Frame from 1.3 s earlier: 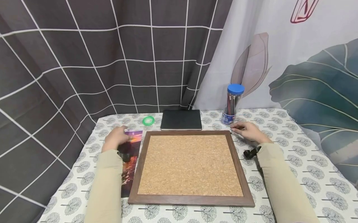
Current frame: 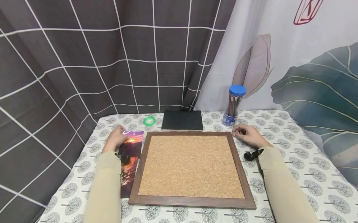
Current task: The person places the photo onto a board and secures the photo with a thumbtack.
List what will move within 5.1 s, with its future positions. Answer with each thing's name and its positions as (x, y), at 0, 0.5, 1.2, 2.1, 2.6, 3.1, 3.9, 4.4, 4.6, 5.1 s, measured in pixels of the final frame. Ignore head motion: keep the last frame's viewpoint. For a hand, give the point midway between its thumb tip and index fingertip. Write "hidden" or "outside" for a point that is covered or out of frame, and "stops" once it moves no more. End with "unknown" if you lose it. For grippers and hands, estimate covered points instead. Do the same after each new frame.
purple sunset photo: (132, 142) (131, 137) (133, 129) (156, 142) (160, 154) stops
small metal thumbtack: (233, 133) (233, 131) (218, 123) (178, 127) (160, 139) (163, 141) stops
left hand: (127, 134) (125, 125) (127, 113) (150, 129) (157, 139) (159, 143) stops
right hand: (236, 134) (236, 131) (222, 123) (180, 127) (162, 138) (165, 142) stops

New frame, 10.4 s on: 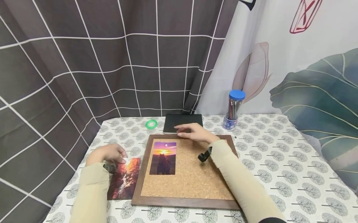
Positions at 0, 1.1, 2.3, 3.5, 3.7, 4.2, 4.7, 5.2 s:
red autumn forest photo: (124, 178) (170, 149) (192, 155) (191, 157) stops
small metal thumbtack: (235, 137) (235, 134) (235, 137) (235, 137) (235, 137) (235, 136) (235, 136) (226, 133)
left hand: (126, 163) (166, 136) (187, 143) (185, 145) (186, 144) stops
right hand: (179, 132) (238, 132) (238, 138) (238, 136) (238, 137) (238, 137) (238, 137) (230, 133)

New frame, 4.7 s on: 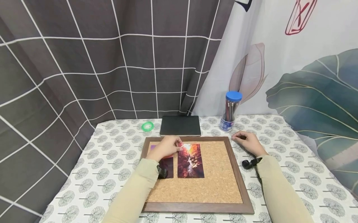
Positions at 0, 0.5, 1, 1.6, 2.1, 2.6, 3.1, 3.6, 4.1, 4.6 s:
small metal thumbtack: (232, 138) (223, 135) (195, 136) (189, 144) stops
right hand: (235, 138) (227, 135) (198, 137) (191, 144) (191, 147) stops

